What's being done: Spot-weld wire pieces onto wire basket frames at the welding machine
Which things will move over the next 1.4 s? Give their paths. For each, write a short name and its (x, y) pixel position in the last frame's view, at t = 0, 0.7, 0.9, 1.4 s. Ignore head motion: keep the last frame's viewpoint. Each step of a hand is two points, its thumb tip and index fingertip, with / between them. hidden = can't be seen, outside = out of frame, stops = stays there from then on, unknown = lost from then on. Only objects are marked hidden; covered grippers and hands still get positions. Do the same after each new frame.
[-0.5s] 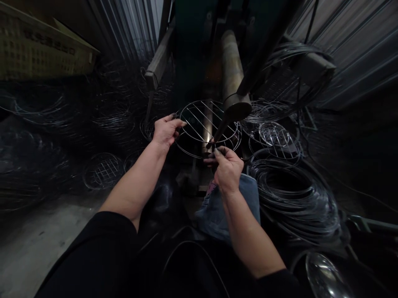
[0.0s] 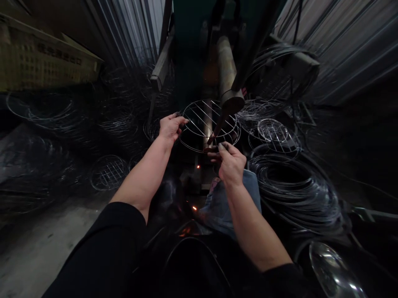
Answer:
right hand: (221, 144)/(222, 145) (214, 147)/(210, 149) stops

